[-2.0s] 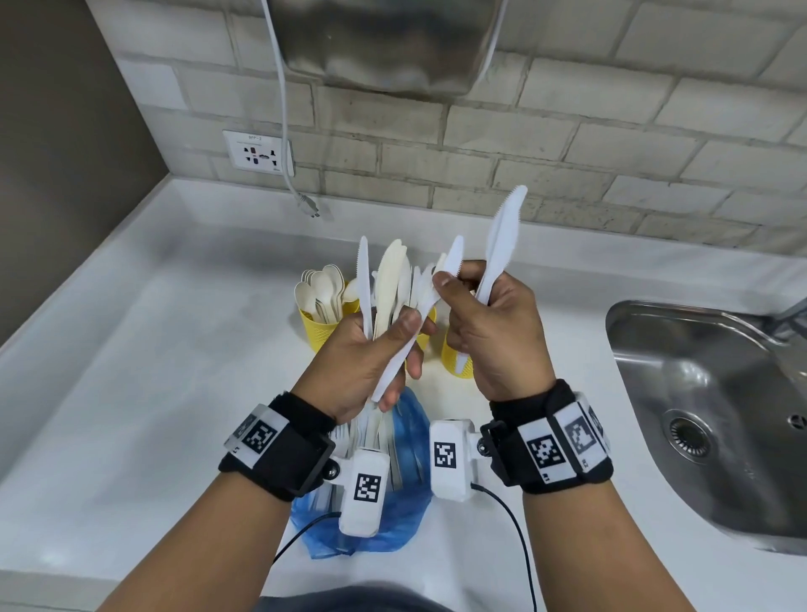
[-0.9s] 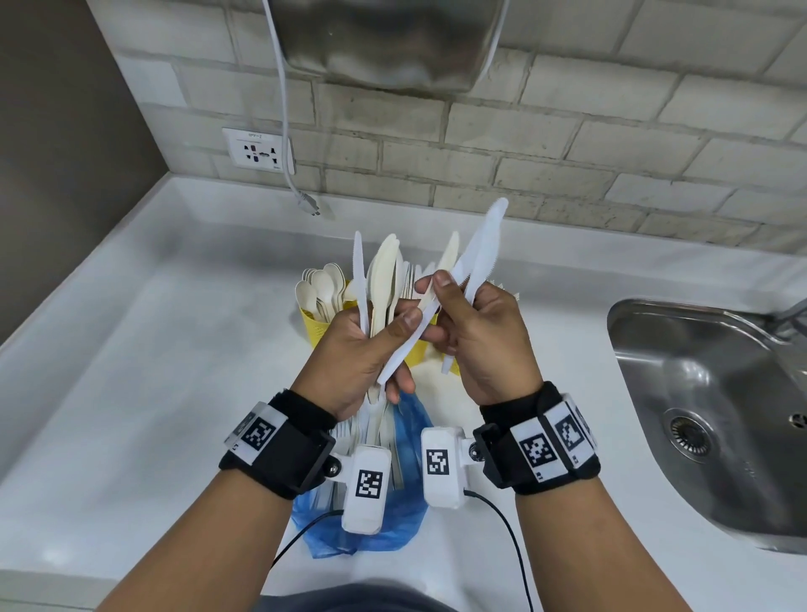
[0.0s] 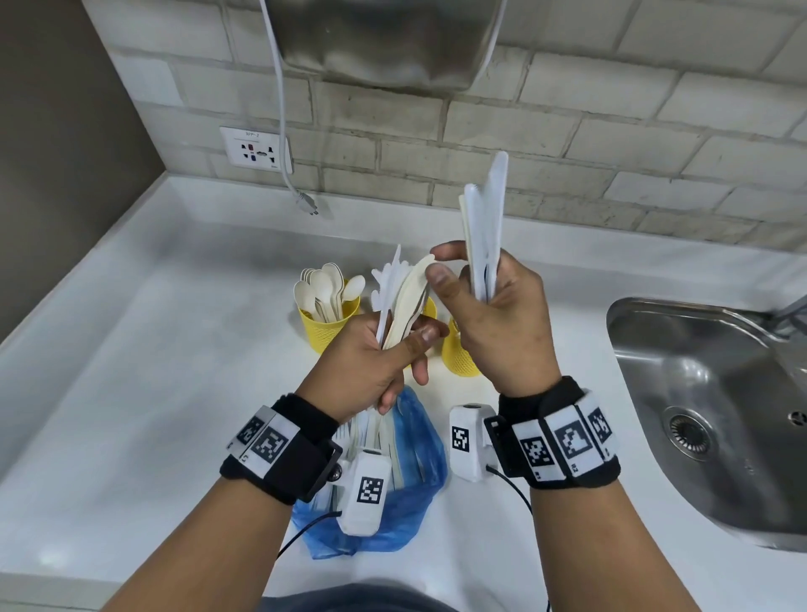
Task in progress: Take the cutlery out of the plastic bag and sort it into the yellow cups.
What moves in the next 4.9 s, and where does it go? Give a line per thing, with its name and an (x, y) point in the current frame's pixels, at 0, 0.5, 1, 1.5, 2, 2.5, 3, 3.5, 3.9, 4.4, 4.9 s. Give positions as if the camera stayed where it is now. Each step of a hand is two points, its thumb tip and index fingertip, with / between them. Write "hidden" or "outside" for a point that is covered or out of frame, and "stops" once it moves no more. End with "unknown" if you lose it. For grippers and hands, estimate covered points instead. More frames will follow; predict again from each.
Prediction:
bunch of plastic knives: (483, 252) (522, 252) (496, 271) (502, 279) (519, 247) (474, 253) (466, 252) (521, 247) (496, 275) (540, 251) (458, 282)
small bunch of mixed plastic cutlery: (398, 322) (387, 321) (390, 316) (391, 316) (397, 316) (401, 322) (404, 318) (391, 314) (399, 316) (390, 321) (390, 355)
left hand: (428, 323)/(445, 335) (423, 316)/(426, 345) (419, 305)/(427, 327) (410, 302)/(427, 324) (418, 307)/(434, 332) (425, 318)/(430, 343) (424, 317)/(423, 312) (420, 318)/(409, 303) (431, 339)/(421, 316) (407, 310)/(398, 342) (397, 298)/(437, 315)
right hand: (439, 266)/(443, 255) (472, 262)/(474, 262) (450, 275)/(445, 284) (492, 262)/(482, 280) (474, 246)/(473, 257) (435, 279)/(441, 272) (426, 257)/(433, 291) (466, 251)/(473, 274) (477, 262)/(461, 279) (520, 240)/(507, 247) (400, 281)/(413, 310)

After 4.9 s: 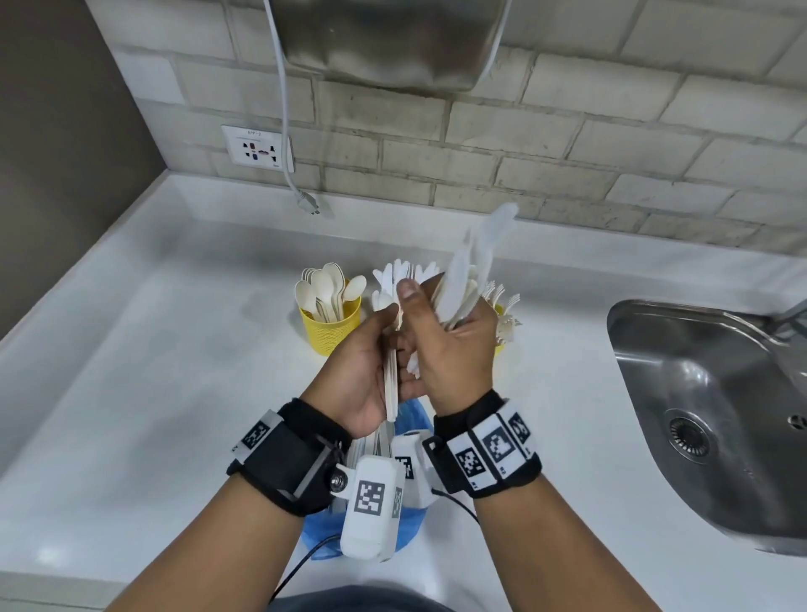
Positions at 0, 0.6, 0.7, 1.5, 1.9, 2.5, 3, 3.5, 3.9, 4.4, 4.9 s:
bunch of plastic knives: (460, 284) (496, 278) (485, 283) (447, 291) (511, 303) (500, 321) (498, 320) (489, 307) (467, 305) (471, 273) (414, 291)
small bunch of mixed plastic cutlery: (391, 356) (381, 342) (386, 334) (406, 335) (351, 274) (336, 286) hidden hidden hidden hidden hidden
left hand: (399, 299)/(438, 316) (379, 291)/(388, 341) (382, 290)/(389, 340) (420, 323)/(417, 325) (364, 279)/(364, 262) (328, 287)/(331, 270) (351, 295)/(340, 260) (406, 285)/(423, 328) (415, 299)/(440, 335) (401, 344)/(399, 334) (399, 339)/(401, 334)
right hand: (402, 283)/(415, 311) (448, 263)/(446, 285) (438, 274)/(438, 286) (425, 294)/(414, 300) (481, 281)/(465, 318) (488, 294)/(474, 323) (482, 293)/(466, 327) (470, 284)/(453, 320) (427, 292)/(418, 328) (444, 254)/(447, 302) (404, 289)/(423, 268)

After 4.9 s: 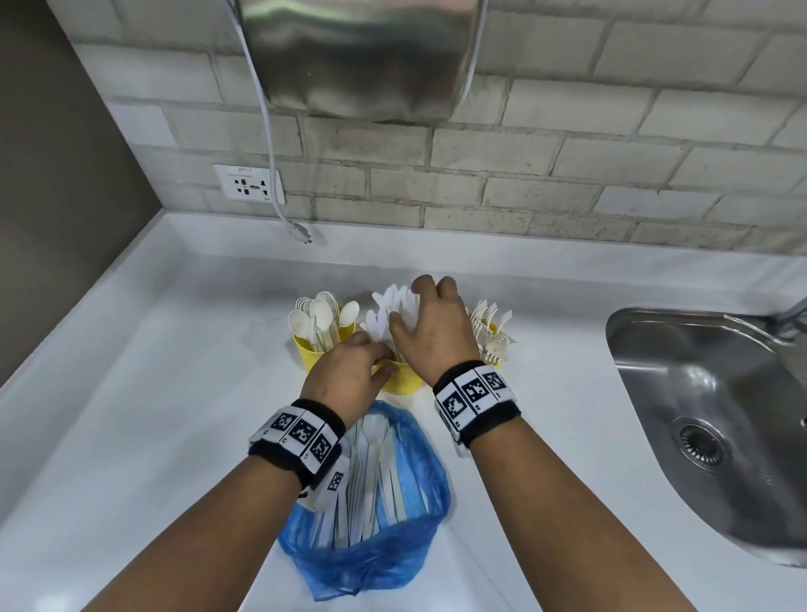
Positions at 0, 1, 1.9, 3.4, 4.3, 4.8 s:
blue plastic bag: (367, 507) (367, 507) (367, 507) (403, 530) (409, 549) (398, 531)
large bunch of mixed plastic cutlery: (366, 482) (366, 482) (366, 482) (366, 482) (392, 481) (385, 464)
left hand: (394, 364)/(396, 358) (329, 362)/(342, 343) (318, 375)/(331, 351) (344, 488)/(311, 487) (389, 475)/(341, 471) (398, 492)/(352, 458)
right hand: (396, 314)/(413, 292) (412, 377)/(410, 365) (404, 377)/(399, 365) (431, 491)/(432, 496) (406, 488)/(424, 509) (417, 499)/(386, 486)

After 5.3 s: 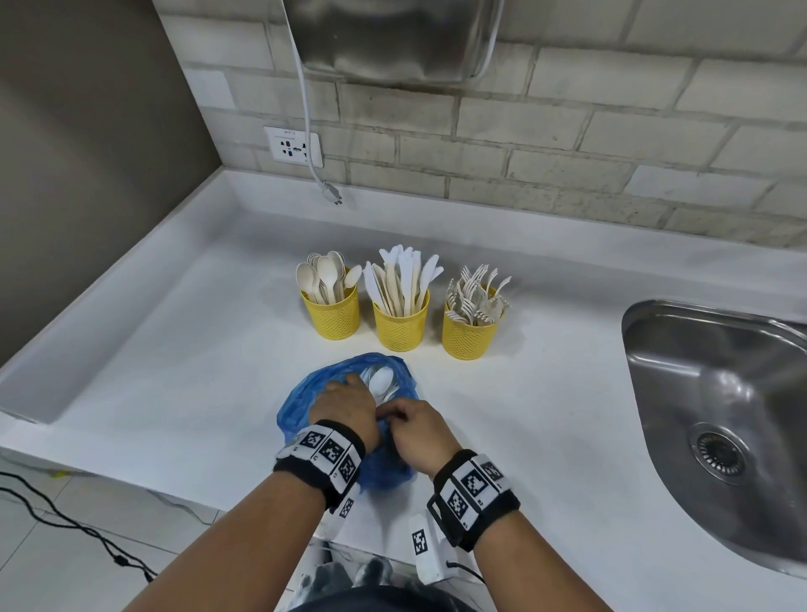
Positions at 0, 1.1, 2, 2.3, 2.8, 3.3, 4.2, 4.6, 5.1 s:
blue plastic bag: (353, 416) (362, 416) (389, 421) (405, 404) (397, 399) (395, 426) (395, 397) (395, 419) (395, 419)
large bunch of mixed plastic cutlery: (377, 391) (383, 392) (380, 389) (374, 391) (364, 365) (371, 382) (327, 315) (364, 311) (430, 358)
left hand: (373, 433)/(343, 383) (375, 417)/(362, 399) (388, 421)/(378, 400) (388, 420)/(374, 408) (381, 389)/(368, 379) (392, 406)/(375, 389) (363, 313)/(357, 309) (398, 306)/(400, 314) (462, 397)/(460, 372)
right hand: (395, 420)/(371, 417) (408, 432)/(385, 424) (435, 371)/(427, 387) (465, 365)/(452, 371) (437, 389)/(449, 346) (439, 362)/(431, 368) (403, 469)/(402, 435) (409, 399)/(395, 389) (435, 361)/(404, 352)

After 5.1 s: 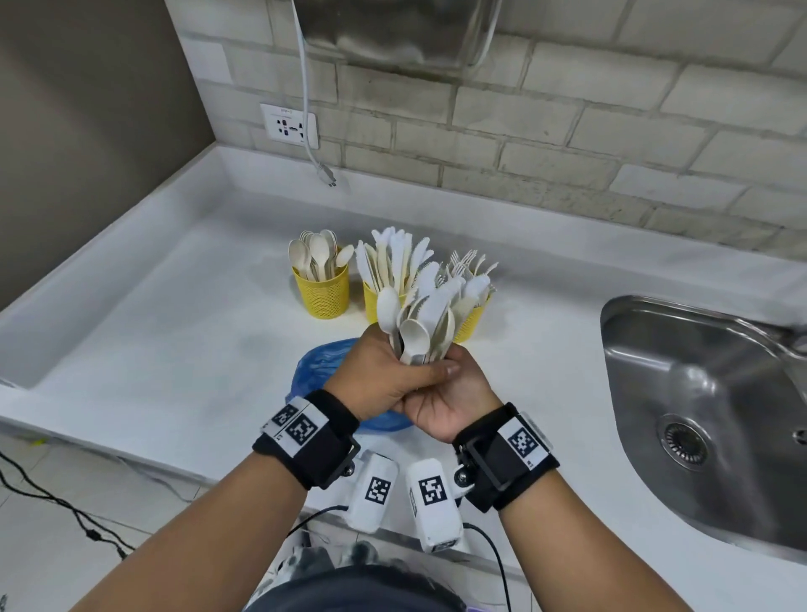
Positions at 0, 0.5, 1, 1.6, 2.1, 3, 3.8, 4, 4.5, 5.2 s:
large bunch of mixed plastic cutlery: (417, 331) (392, 313) (391, 325) (359, 303) (337, 281) (320, 271) (322, 270) (322, 269) stops
bunch of plastic knives: hidden hidden hidden hidden (374, 278) (375, 261) (409, 225) (385, 238) (432, 242) (393, 223)
left hand: (447, 369)/(446, 345) (415, 343)/(425, 324) (414, 358)/(427, 338) (382, 329)/(387, 320) (355, 307)/(365, 290) (340, 296)/(347, 282) (340, 293)/(350, 272) (341, 291)/(351, 277) (336, 290)/(346, 280) (336, 284)/(349, 271)
right hand: (422, 335)/(394, 323) (450, 307)/(420, 316) (431, 303)/(436, 305) (402, 262)/(411, 241) (395, 242)/(405, 225) (388, 237)/(368, 255) (385, 223)/(382, 223) (362, 233)/(365, 251) (441, 220)/(429, 219) (368, 225)/(363, 229)

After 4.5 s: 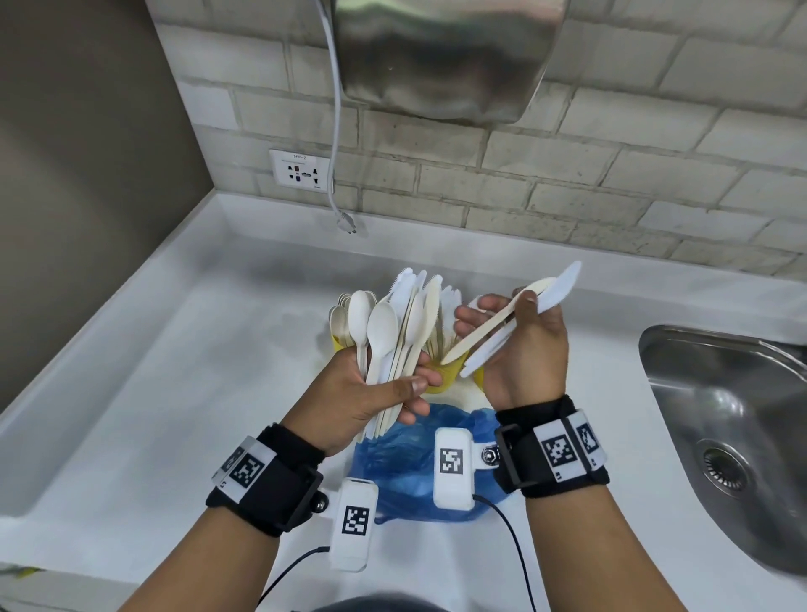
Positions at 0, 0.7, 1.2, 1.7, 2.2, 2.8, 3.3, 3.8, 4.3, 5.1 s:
large bunch of mixed plastic cutlery: (392, 351) (391, 351) (376, 346) (384, 350) (387, 357) (387, 359) (379, 372) (375, 377) (395, 375) (383, 367)
bunch of plastic knives: (517, 315) (479, 301) (463, 315) (529, 305) (476, 294) (478, 287) (469, 292) (455, 292) (523, 272) (546, 283)
left hand: (419, 380)/(425, 365) (418, 374)/(428, 355) (411, 362)/(415, 351) (418, 374)/(418, 368) (416, 385)/(416, 381) (406, 386)/(405, 367) (400, 410)/(401, 398) (397, 410)/(398, 398) (413, 409)/(412, 389) (404, 395)/(402, 376)
right hand: (525, 291)/(513, 292) (446, 302)/(444, 308) (436, 312)/(427, 332) (532, 284)/(512, 302) (434, 291)/(433, 311) (439, 310)/(430, 312) (428, 319)/(425, 318) (429, 318)/(423, 315) (478, 284)/(480, 270) (535, 253)/(526, 262)

